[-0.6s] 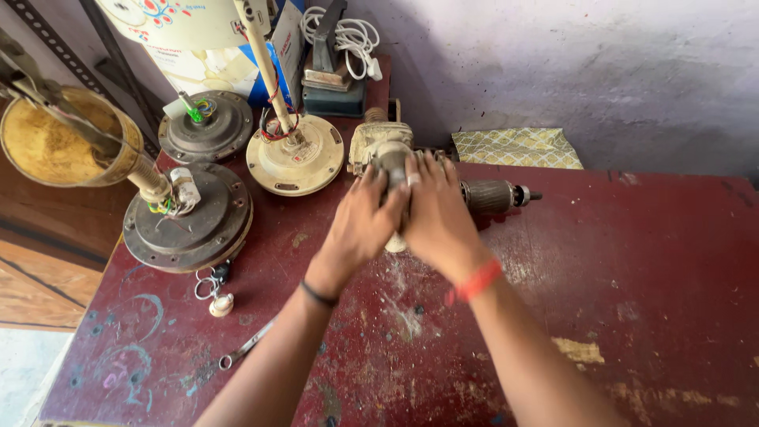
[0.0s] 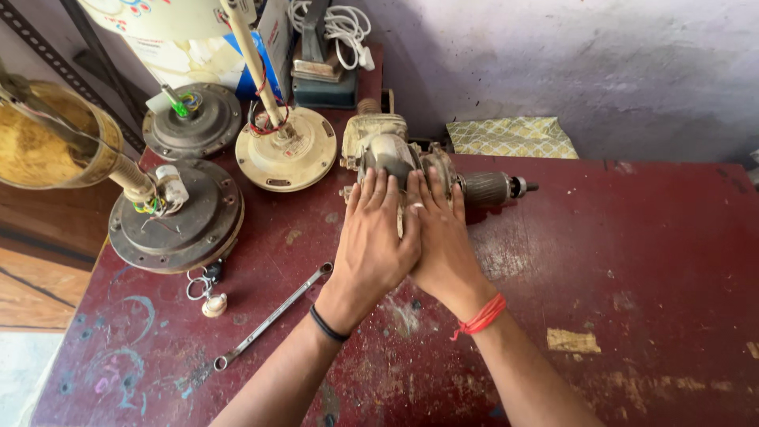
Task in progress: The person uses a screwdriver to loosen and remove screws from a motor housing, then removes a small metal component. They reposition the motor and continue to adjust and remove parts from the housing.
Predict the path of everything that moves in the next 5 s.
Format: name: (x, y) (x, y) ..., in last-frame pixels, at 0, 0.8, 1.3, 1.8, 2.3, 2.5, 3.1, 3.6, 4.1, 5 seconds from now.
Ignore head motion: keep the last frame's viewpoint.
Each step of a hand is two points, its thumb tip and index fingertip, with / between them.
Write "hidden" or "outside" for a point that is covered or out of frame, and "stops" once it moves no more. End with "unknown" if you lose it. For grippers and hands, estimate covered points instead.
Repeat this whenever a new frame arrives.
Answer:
small dark sandpaper piece: (397, 170) (393, 172) (399, 190) (397, 185) (395, 228) (394, 237) (394, 238) (392, 247) (393, 250) (397, 243)
left hand: (409, 213)/(385, 176) (411, 193)/(382, 175) (425, 212)/(392, 187) (430, 216)/(378, 182) (412, 268)/(377, 236) (408, 251)/(386, 233) (399, 245)/(397, 239) (376, 264)/(373, 253) (393, 283)/(369, 238) (393, 248)/(376, 249)
right hand: (408, 236)/(420, 185) (390, 230)/(407, 171) (372, 265)/(407, 196) (363, 260)/(399, 210) (373, 293)/(412, 246) (398, 273)/(393, 260) (401, 254)/(377, 254) (395, 258)/(390, 259) (414, 247)/(393, 247) (411, 229)/(392, 241)

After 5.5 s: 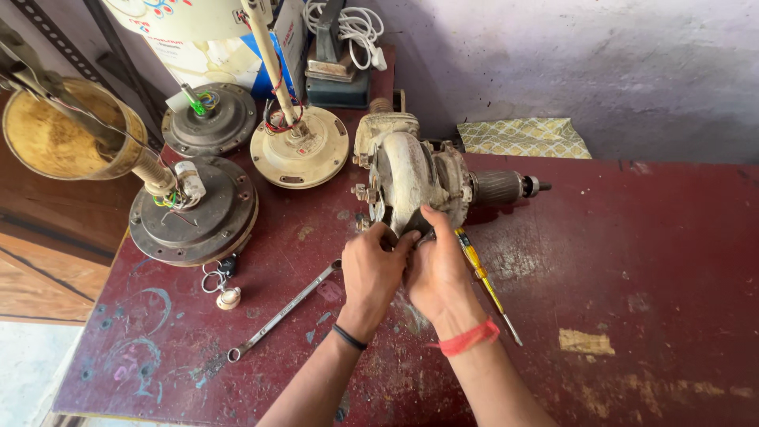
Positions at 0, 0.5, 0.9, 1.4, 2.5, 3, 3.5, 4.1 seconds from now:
small dark sandpaper piece: (415, 223) (420, 228) (424, 230) (422, 235) (411, 260) stops
left hand: (414, 234)/(391, 246) (414, 234)/(393, 246) (406, 240)/(388, 251) (407, 234)/(389, 246) (363, 213)/(391, 212) (369, 218)/(390, 222) (381, 257)/(383, 267) (367, 246)/(369, 253)
right hand: (427, 212)/(400, 218) (435, 216)/(400, 225) (442, 212)/(415, 233) (430, 218)/(411, 224) (501, 299)/(496, 265) (436, 292)/(423, 260) (440, 280)/(447, 260) (490, 308)/(500, 298)

